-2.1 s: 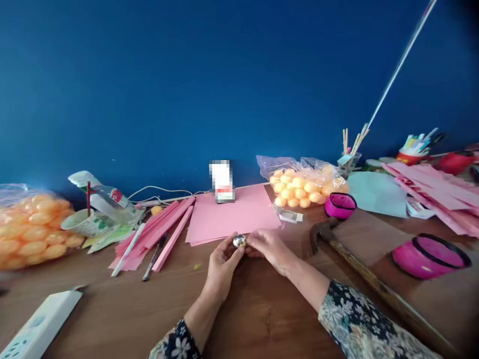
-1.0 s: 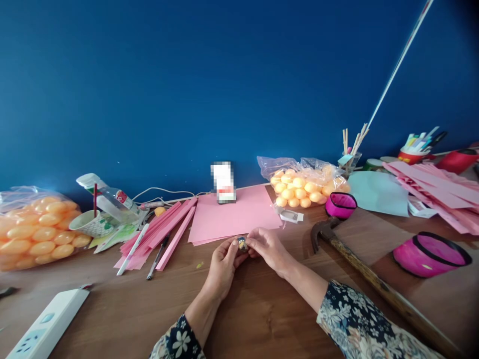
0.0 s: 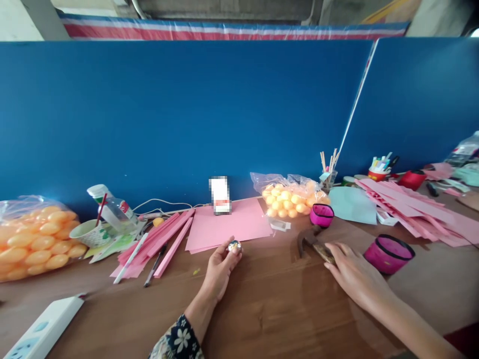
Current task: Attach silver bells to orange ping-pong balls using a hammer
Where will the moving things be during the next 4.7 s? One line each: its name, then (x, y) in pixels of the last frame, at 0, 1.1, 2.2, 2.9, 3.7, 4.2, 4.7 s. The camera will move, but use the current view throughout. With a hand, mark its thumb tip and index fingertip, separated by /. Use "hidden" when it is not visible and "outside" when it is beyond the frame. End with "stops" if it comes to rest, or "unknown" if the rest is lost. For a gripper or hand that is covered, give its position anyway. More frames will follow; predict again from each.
small shiny silver bell ball: (234, 246) (241, 252) (243, 252) (243, 256) (241, 252) stops
claw hammer with wooden handle: (341, 269) (301, 288) (295, 285) (289, 291) (346, 284) (342, 276) (339, 275)
left hand: (236, 248)/(234, 237) (247, 260)/(242, 241) (249, 262)/(245, 245) (250, 263)/(249, 250) (249, 260)/(243, 245) stops
right hand: (330, 260)/(326, 247) (286, 283)/(276, 270) (274, 273)/(272, 276) (269, 279)/(268, 281) (328, 266)/(327, 265) (319, 259)/(314, 246) (285, 221)/(286, 224)

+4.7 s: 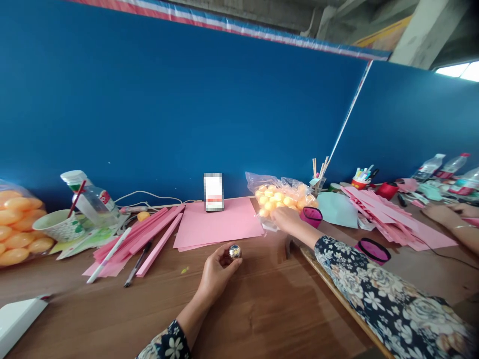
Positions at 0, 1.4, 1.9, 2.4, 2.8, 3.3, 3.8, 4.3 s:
right hand: (278, 222)/(278, 225) (242, 238)/(242, 241) (241, 246)/(239, 247) (240, 248)/(239, 251) stops

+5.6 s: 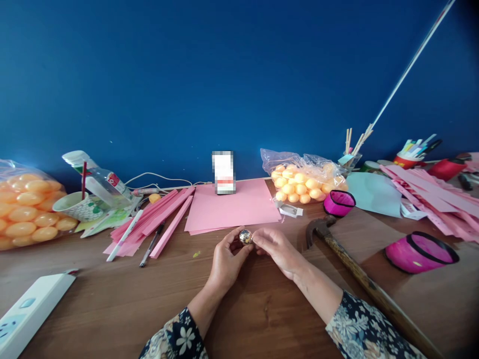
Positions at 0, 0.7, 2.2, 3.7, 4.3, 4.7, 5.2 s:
claw hammer with wooden handle: (356, 270) (356, 270) (356, 270) (356, 270) (366, 287) (323, 302) (319, 292)
right hand: (254, 236)/(252, 241) (253, 237)/(253, 241) (253, 233)/(255, 238) (345, 269)/(336, 250) (350, 274)/(335, 256) (304, 285)/(290, 264) (298, 273)/(284, 254)

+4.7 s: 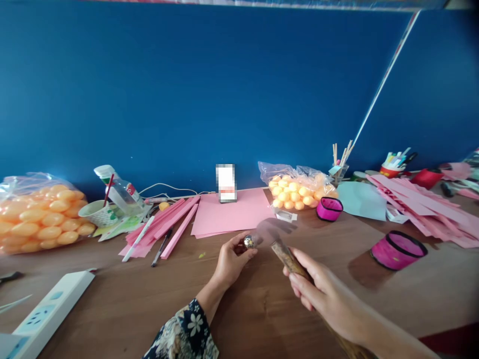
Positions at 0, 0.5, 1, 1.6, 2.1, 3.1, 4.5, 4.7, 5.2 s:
claw hammer with wooden handle: (308, 282) (305, 274) (297, 279) (337, 277) (343, 265) stops
left hand: (256, 250)/(252, 233) (255, 249)/(251, 233) (256, 250)/(252, 234) (255, 248)/(248, 233) (256, 247)/(249, 233) (255, 248)/(248, 233) (249, 243)/(245, 228) stops
right hand: (293, 270)/(283, 256) (288, 260)/(278, 248) (286, 266)/(276, 251) (328, 271)/(319, 257) (328, 251)/(324, 240) (279, 208)/(280, 204) (253, 238)/(253, 241) stops

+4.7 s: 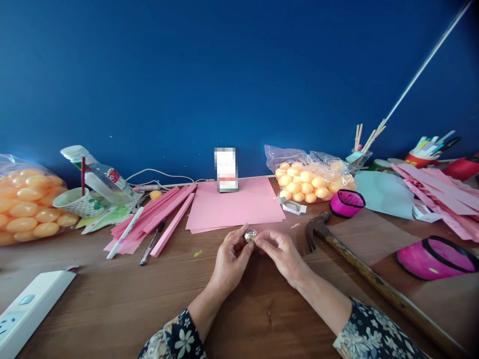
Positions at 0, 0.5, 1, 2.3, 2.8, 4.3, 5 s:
claw hammer with wooden handle: (361, 265) (361, 265) (361, 265) (361, 265) (361, 265) (361, 268) (346, 291)
left hand: (252, 244)/(248, 225) (251, 243)/(249, 224) (251, 242)/(250, 225) (251, 243)/(249, 227) (250, 245)/(251, 229) (255, 247)/(249, 225) (259, 251)/(256, 232)
right hand: (258, 240)/(256, 242) (257, 240)/(256, 243) (257, 239)/(256, 242) (258, 241)/(256, 245) (257, 241)/(257, 245) (342, 261)/(332, 242) (331, 281)/(313, 257)

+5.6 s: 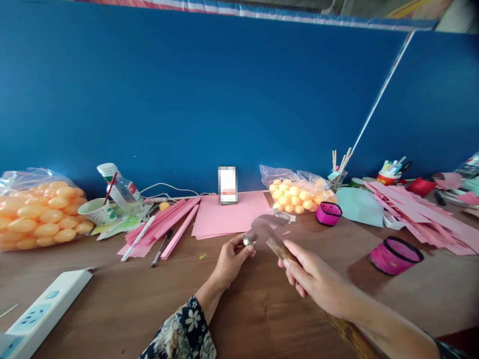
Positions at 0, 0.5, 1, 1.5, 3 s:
small shiny silver bell ball: (249, 240) (250, 241) (253, 241) (218, 227) (211, 195)
claw hammer with wooden handle: (303, 275) (302, 271) (312, 266) (326, 272) (319, 265)
left hand: (255, 247)/(254, 234) (255, 247)/(255, 238) (257, 250)/(253, 234) (222, 231)/(217, 218) (252, 247)/(255, 238)
right hand: (287, 259)/(278, 254) (289, 255)/(278, 246) (298, 247)/(286, 240) (314, 266)/(304, 250) (309, 262)/(301, 247)

